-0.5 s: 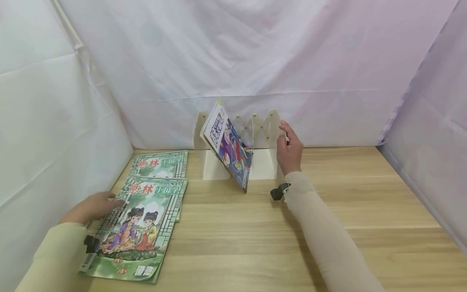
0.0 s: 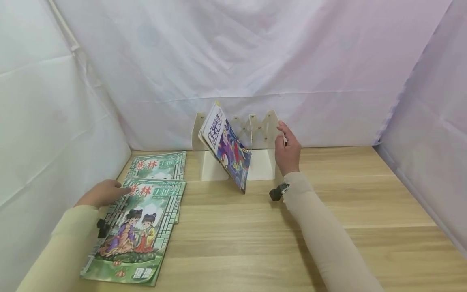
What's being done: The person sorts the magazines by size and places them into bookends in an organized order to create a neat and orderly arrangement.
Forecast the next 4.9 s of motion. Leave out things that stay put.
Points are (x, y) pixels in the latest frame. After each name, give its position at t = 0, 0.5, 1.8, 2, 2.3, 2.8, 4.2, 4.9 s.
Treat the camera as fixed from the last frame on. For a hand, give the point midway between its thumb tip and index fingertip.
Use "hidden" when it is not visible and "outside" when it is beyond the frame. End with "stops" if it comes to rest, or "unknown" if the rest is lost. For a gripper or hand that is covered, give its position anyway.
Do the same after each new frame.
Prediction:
bunch of green illustrated magazines: (136, 229) hidden (133, 224) (132, 222) (133, 214) (149, 200) (170, 171) (177, 159)

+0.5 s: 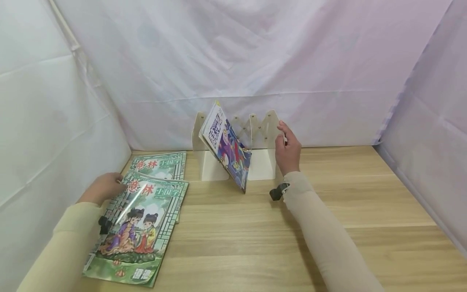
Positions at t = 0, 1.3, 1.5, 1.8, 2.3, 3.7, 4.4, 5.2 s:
bunch of green illustrated magazines: hidden (133, 223) (132, 221) (134, 214) (150, 199) (171, 170) (178, 159) (178, 150)

